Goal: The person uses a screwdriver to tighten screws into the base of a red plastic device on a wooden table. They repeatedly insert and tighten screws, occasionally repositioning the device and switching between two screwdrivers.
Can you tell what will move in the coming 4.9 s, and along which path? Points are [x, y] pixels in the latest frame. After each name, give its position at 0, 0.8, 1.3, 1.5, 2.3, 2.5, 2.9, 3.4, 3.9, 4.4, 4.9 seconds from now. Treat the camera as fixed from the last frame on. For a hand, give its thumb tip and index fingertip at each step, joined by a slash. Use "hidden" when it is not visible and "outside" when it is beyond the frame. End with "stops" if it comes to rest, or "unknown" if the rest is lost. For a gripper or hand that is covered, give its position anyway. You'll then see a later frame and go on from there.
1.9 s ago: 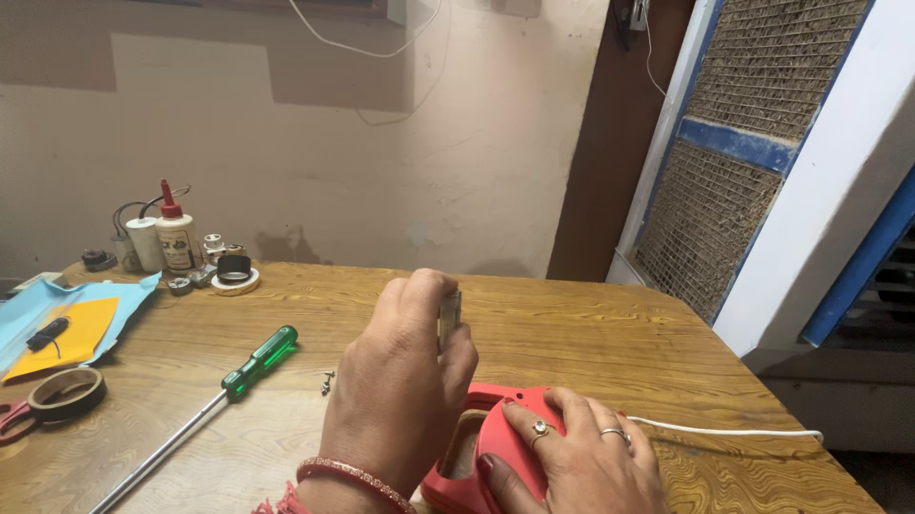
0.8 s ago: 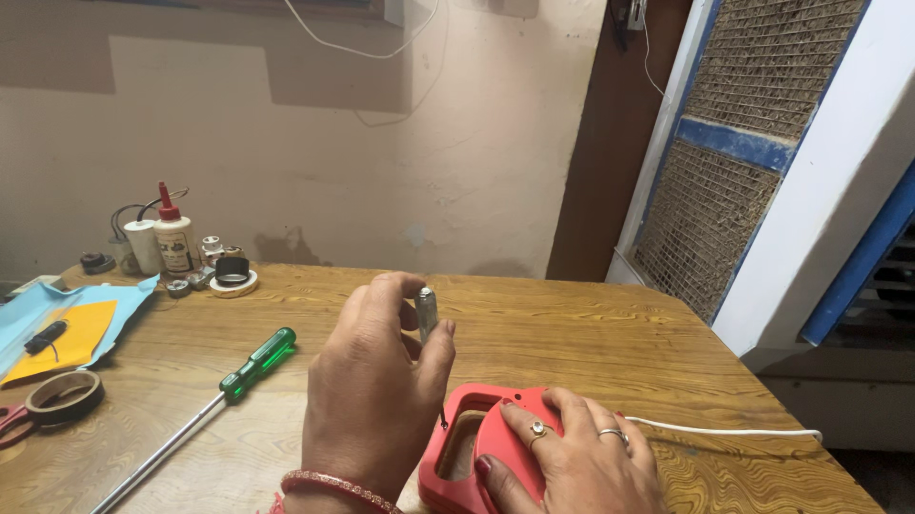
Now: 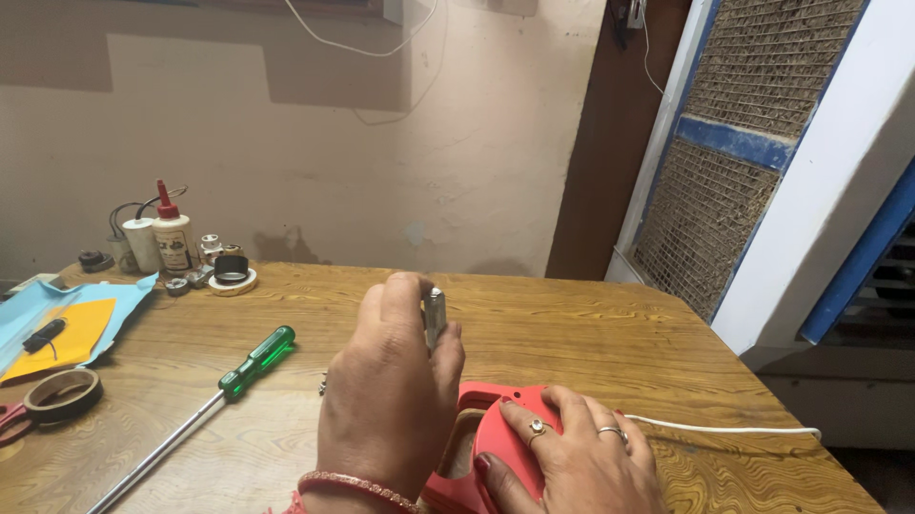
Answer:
small clear-handled tester screwdriver: [436, 328] [451, 317] [441, 332] [437, 320] [442, 321] [448, 310] [438, 320] [436, 307] [434, 315] stops
left hand: [452, 324]/[424, 289] [453, 314]/[445, 272] [481, 309]/[454, 282] [456, 312]/[450, 288] [466, 307]/[454, 289] [457, 310]/[464, 288] [460, 303]/[452, 286] [448, 308]/[445, 281] [459, 307]/[456, 282] [470, 305]/[453, 288] [460, 305]/[452, 284]

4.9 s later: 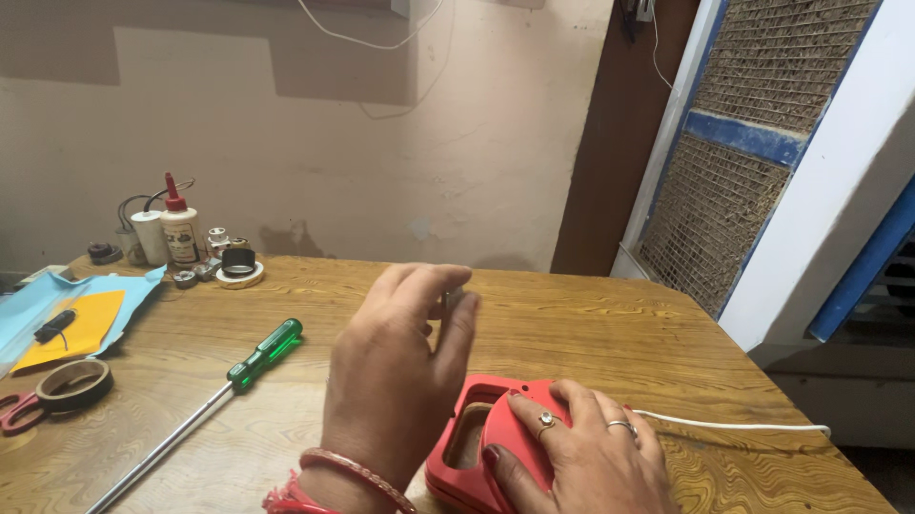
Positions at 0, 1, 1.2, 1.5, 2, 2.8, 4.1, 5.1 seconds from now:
small clear-handled tester screwdriver: [449, 308] [454, 298] [469, 301] [469, 303] [455, 315] [447, 303] [438, 322] [388, 398]
left hand: [468, 300]/[461, 279] [467, 298]/[461, 269] [476, 311]/[474, 283] [485, 309]/[481, 280] [484, 299]/[468, 273] [470, 300]/[462, 288] [446, 282]/[434, 244] [385, 403]/[376, 382]
right hand: [496, 458]/[522, 394] [496, 459]/[520, 395] [499, 462]/[523, 398] [496, 459]/[521, 395] [495, 458]/[520, 394] [494, 459]/[521, 396] [491, 460]/[521, 396] [567, 420]/[599, 381]

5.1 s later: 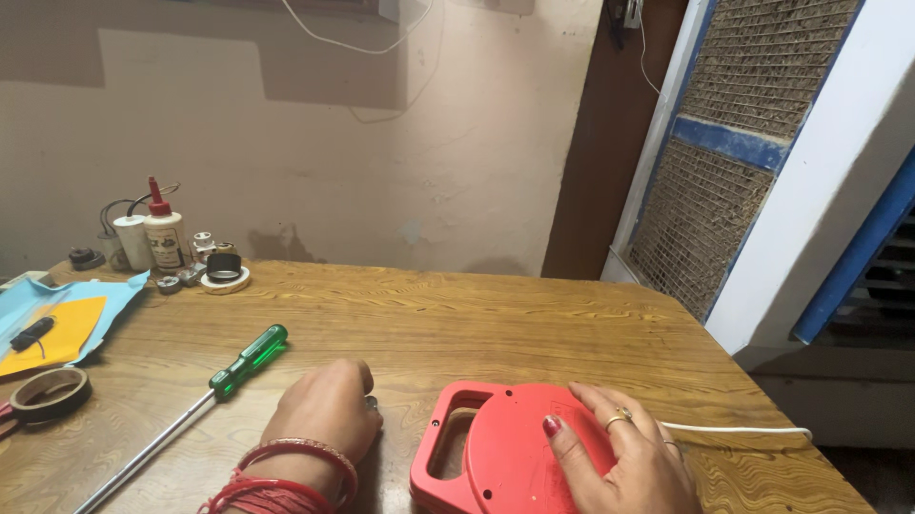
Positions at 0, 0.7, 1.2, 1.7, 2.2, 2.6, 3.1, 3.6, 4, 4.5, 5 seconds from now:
red plastic extension cord reel: [522, 455] [522, 458] [521, 456] [521, 459] [519, 461] [519, 462] [522, 463] [523, 462] [531, 461] [537, 463] [540, 464]
left hand: [369, 409]/[360, 388] [428, 454]/[410, 436] [432, 447]/[416, 427] [434, 445]/[421, 430] [434, 446]/[422, 428] [427, 446]/[426, 431] [431, 446]/[428, 430] [431, 445]/[429, 425] [440, 452]/[429, 435] [442, 452]/[429, 433] [430, 434]/[413, 450]
right hand: [550, 422]/[581, 382] [565, 419]/[582, 391] [568, 423]/[581, 396] [561, 433]/[577, 404] [548, 475]/[575, 419] [520, 479]/[543, 408] [517, 451]/[487, 406] [462, 503]/[496, 411] [447, 488]/[491, 411] [436, 489]/[500, 395] [443, 496]/[503, 406]

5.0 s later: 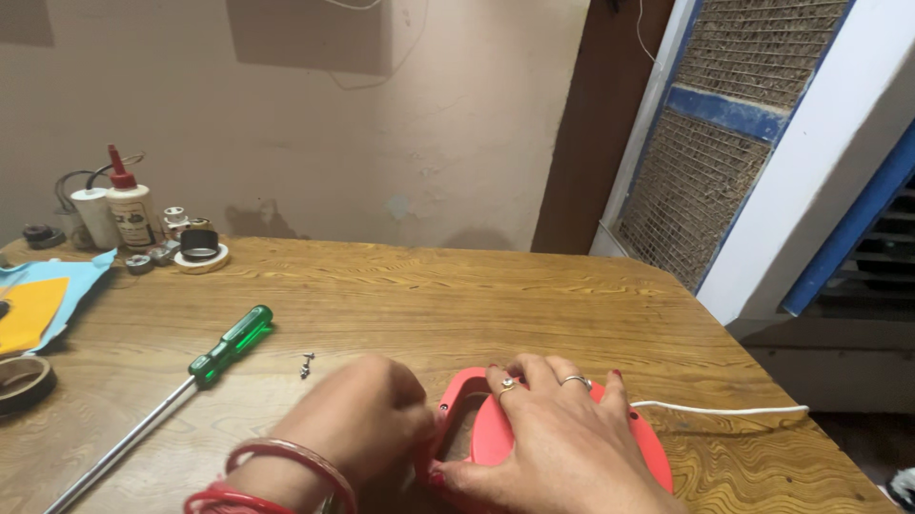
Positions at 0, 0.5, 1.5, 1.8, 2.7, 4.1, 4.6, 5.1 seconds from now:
small clear-handled tester screwdriver: hidden [347, 440] [379, 307] [411, 315] [416, 322] [422, 325] [420, 284] [419, 285]
left hand: [427, 416]/[409, 432] [367, 402]/[327, 383] [374, 284]/[351, 222] [417, 298]/[391, 235] [425, 307]/[398, 243] [441, 289]/[413, 255] [428, 279]/[423, 249] [440, 281]/[429, 248]

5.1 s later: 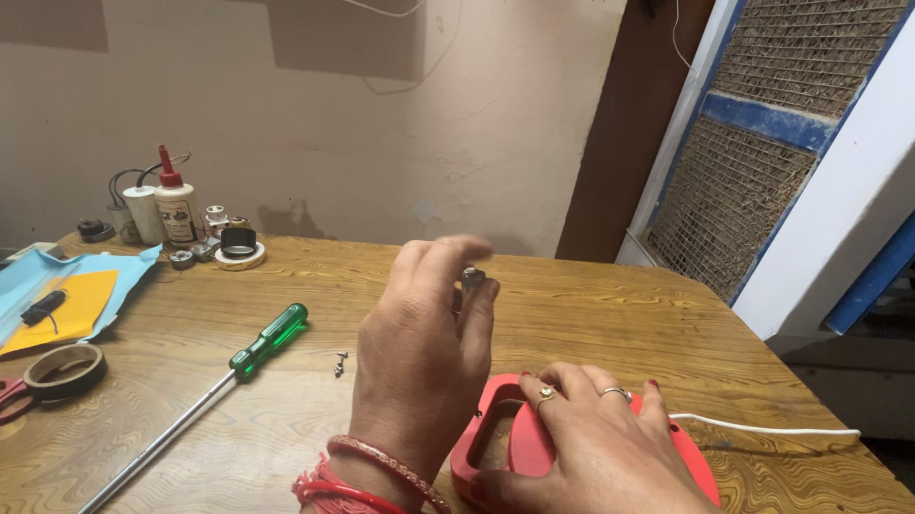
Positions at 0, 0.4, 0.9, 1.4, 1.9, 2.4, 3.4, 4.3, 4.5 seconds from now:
small clear-handled tester screwdriver: [470, 290] [473, 295] [475, 327] [486, 283] [483, 296] [476, 299] [484, 308] [470, 288] [489, 308]
left hand: [491, 287]/[481, 254] [496, 284]/[483, 274] [481, 284]/[480, 269] [497, 281]/[495, 253] [508, 288]/[503, 269] [506, 285]/[497, 269] [516, 288]/[496, 275] [482, 281]/[481, 253] [522, 295]/[501, 272]

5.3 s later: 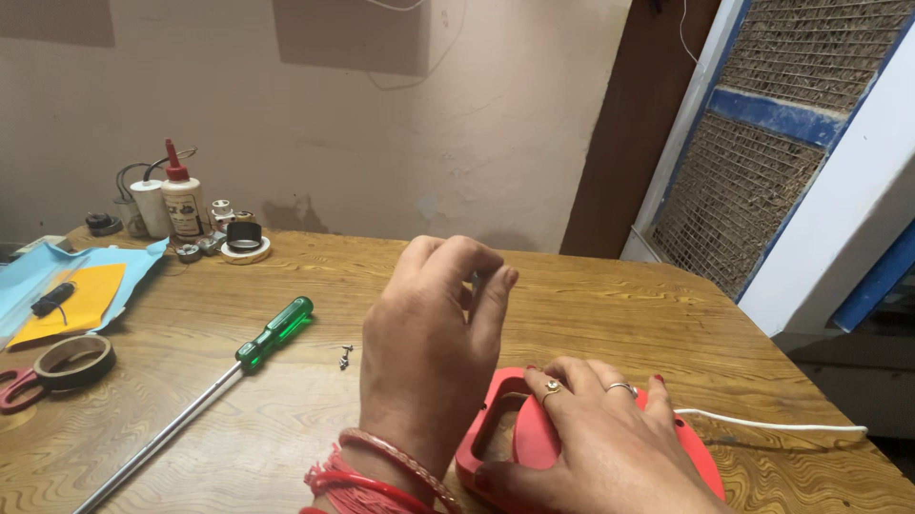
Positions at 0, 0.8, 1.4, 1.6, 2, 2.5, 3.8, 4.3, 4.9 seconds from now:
small clear-handled tester screwdriver: [475, 288] [472, 284] [477, 331] [475, 335] [477, 334] [519, 306] hidden hidden hidden
left hand: [508, 274]/[492, 277] [483, 273]/[469, 228] [497, 273]/[473, 268] [488, 276]/[474, 264] [483, 281]/[479, 265] [554, 297]/[540, 277] [532, 291]/[537, 269] [524, 294]/[534, 269] [510, 285]/[521, 258]

